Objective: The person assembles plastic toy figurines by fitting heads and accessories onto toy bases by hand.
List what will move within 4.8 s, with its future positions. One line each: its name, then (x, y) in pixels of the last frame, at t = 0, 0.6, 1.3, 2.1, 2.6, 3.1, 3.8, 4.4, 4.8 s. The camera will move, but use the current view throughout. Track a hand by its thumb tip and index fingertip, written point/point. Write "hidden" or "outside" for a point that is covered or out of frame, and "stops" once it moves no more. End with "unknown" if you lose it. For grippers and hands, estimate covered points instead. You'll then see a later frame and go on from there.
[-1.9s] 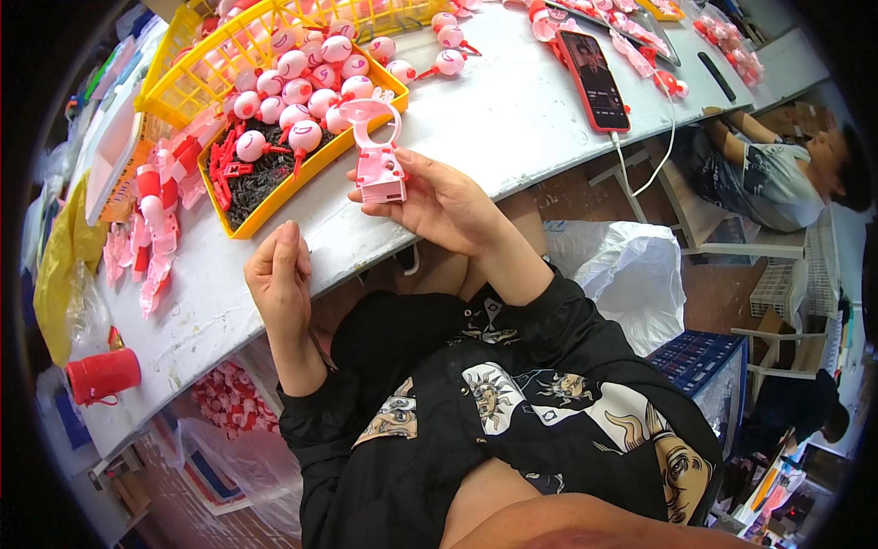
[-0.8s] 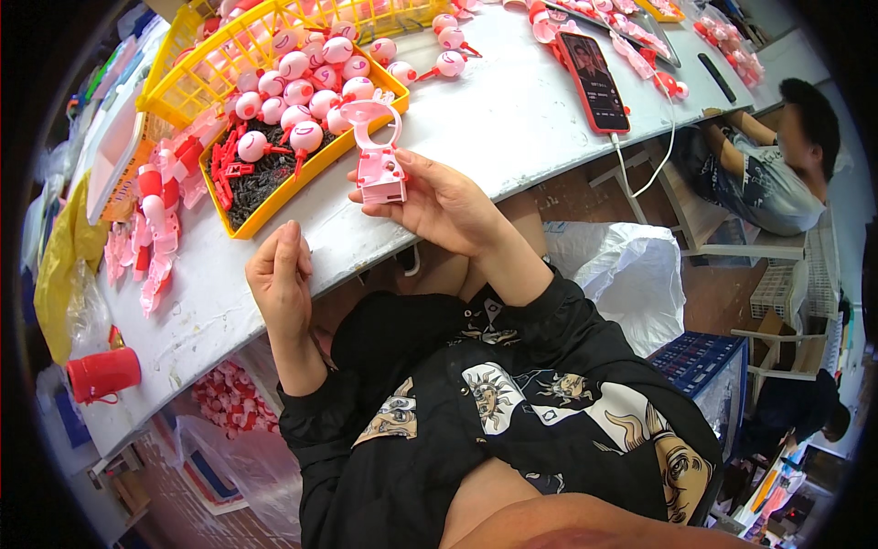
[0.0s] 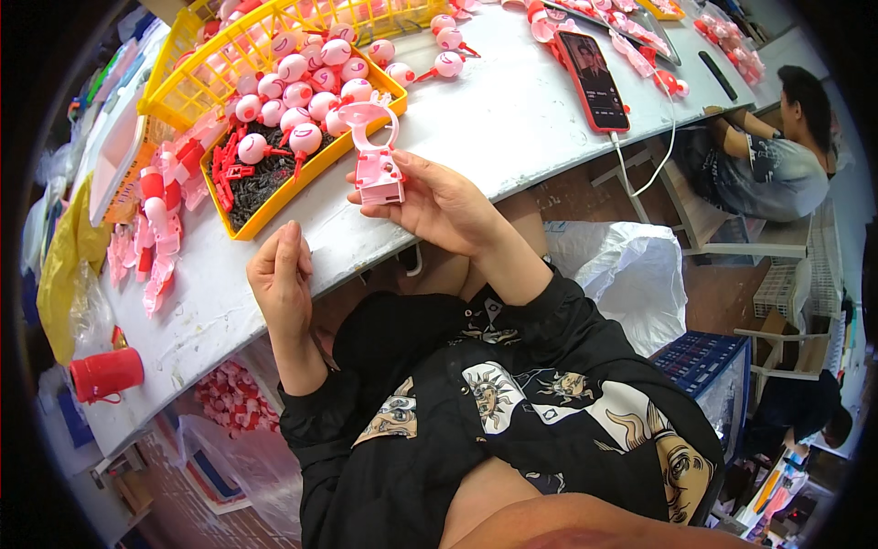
pink toy body shell: (377, 166) (377, 165) (381, 161) (377, 158) (377, 159) (369, 232) (375, 249) (413, 214) (408, 227)
small red plastic lever: hidden hidden hidden hidden (233, 153) (345, 216) (382, 249) (415, 219) (409, 233)
right hand: (402, 148)/(368, 159) (403, 147)/(367, 159) (409, 144)/(367, 156) (404, 144)/(369, 151) (405, 144)/(368, 150) (403, 209)/(357, 218) (409, 242)/(371, 230) (451, 200)/(404, 205) (447, 212)/(400, 217)

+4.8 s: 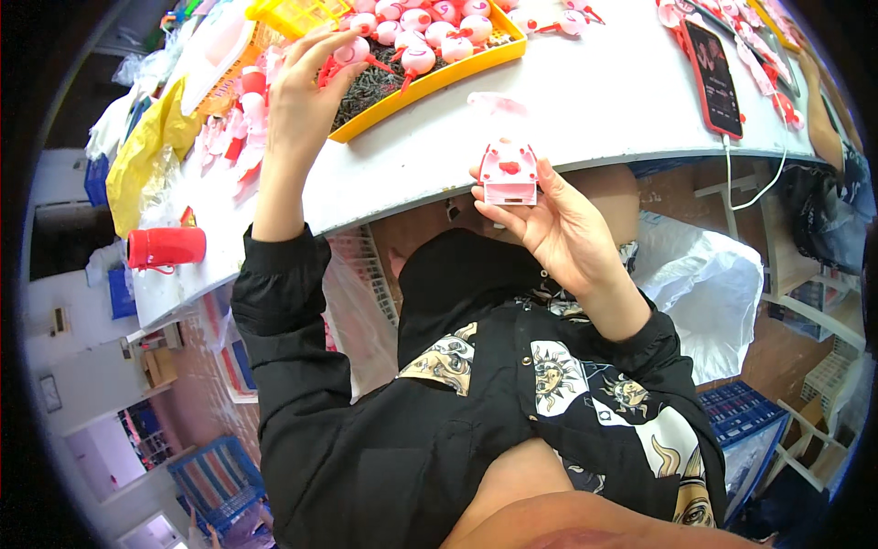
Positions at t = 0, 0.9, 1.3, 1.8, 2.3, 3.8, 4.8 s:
pink toy body shell: (509, 162) (468, 194) (450, 210) (433, 254) (434, 257) (430, 269) (426, 256)
small red plastic lever: (509, 167) (470, 199) (453, 215) (435, 258) (436, 261) (434, 274) (429, 261)
pink ball head with red stem: (351, 51) (272, 274) (279, 269) (292, 251) (308, 243) (405, 238) (412, 217)
left hand: (363, 64)/(358, 30) (287, 276)/(261, 265) (280, 266)/(271, 258) (298, 264)/(277, 240) (327, 257)/(294, 233) (405, 262)/(401, 219) (405, 242)/(408, 198)
right hand: (551, 157)/(503, 151) (502, 184)/(457, 183) (480, 196)/(440, 199) (461, 241)/(427, 237) (461, 245)/(427, 242) (465, 257)/(423, 258) (454, 237)/(415, 240)

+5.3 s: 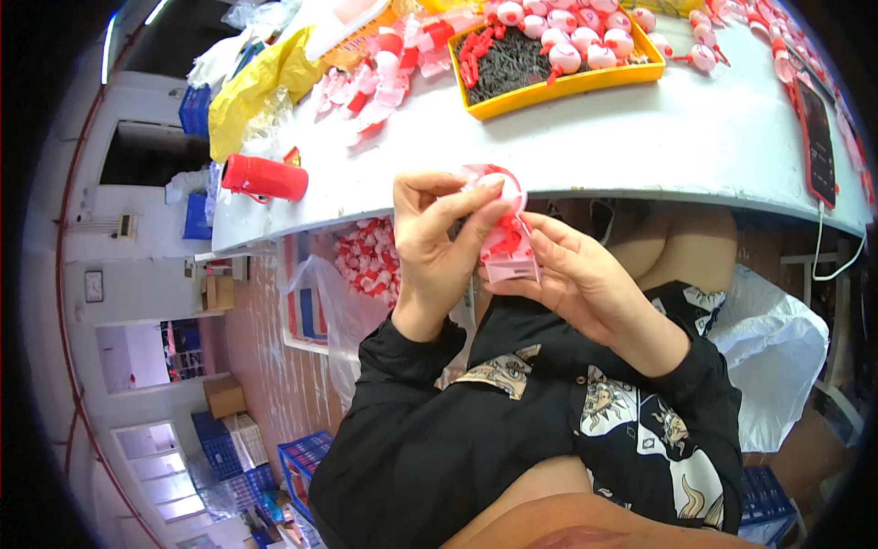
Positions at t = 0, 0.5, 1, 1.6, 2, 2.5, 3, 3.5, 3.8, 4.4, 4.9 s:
pink toy body shell: (506, 240) (503, 232) (534, 201) (597, 165) (598, 167) (597, 165) (598, 165) (599, 166) (600, 162) (617, 161) (617, 162)
small red plastic lever: (508, 244) (503, 236) (535, 205) (598, 172) (599, 174) (598, 171) (599, 170) (600, 172) (601, 169) (617, 168) (618, 167)
pink ball head with red stem: (499, 195) (495, 186) (531, 159) (604, 133) (606, 133) (606, 131) (606, 131) (608, 130) (608, 130) (626, 131) (625, 130)
pink ball head with red stem: (564, 58) (564, 58) (564, 58) (564, 58) (564, 58) (562, 57) (549, 51) (511, 39) stops
pink ball head with red stem: (599, 58) (599, 58) (599, 58) (599, 58) (599, 58) (599, 58) (599, 58) (599, 58) (599, 58) (619, 40) (481, 17)
left hand: (501, 205)/(496, 181) (493, 202)/(464, 168) (514, 213)/(514, 194) (497, 50)/(496, 43) (523, 61)/(514, 55) (547, 54)/(548, 34) (560, 57)/(555, 35) (488, 17)/(480, 5) (469, 29)/(469, 21) (627, 44)/(621, 27) (493, 17)/(467, 6)
right hand: (537, 228)/(498, 219) (537, 220)/(494, 208) (569, 195)/(524, 180) (637, 167)/(590, 151) (638, 166)/(592, 154) (636, 164)/(591, 151) (637, 164)/(594, 151) (637, 166)/(591, 154) (640, 163)/(595, 150) (652, 165)/(615, 152) (653, 165)/(614, 148)

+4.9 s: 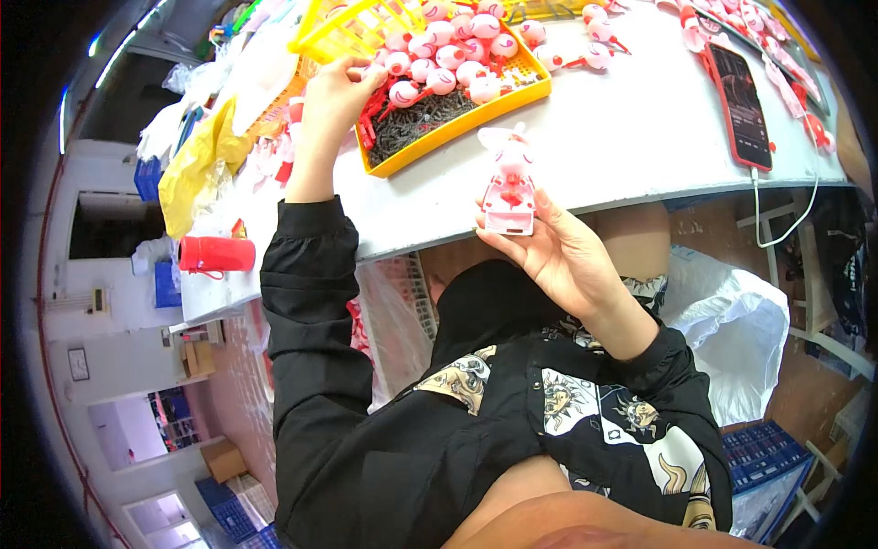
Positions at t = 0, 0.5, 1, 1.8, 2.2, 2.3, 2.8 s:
pink toy body shell: (510, 194) (513, 193) (512, 194) (574, 176) (581, 186) (577, 188) (559, 195)
small red plastic lever: (512, 199) (515, 198) (513, 200) (573, 180) (582, 191) (578, 193) (559, 200)
pink ball head with red stem: (513, 161) (516, 160) (516, 160) (581, 145) (588, 151) (584, 152) (568, 160)
tiny white plastic part: hidden hidden hidden (511, 120) (482, 174) (481, 174) (528, 161)
left hand: (384, 71)/(362, 63) (514, 64)/(520, 58) (513, 67)/(518, 60) (494, 124)/(494, 114) (480, 183)/(479, 162) (479, 183)/(477, 161) (510, 169)/(512, 154)
right hand: (545, 189)/(507, 179) (550, 188)/(512, 181) (551, 188)/(508, 183) (604, 177)/(565, 160) (618, 186)/(576, 168) unknown

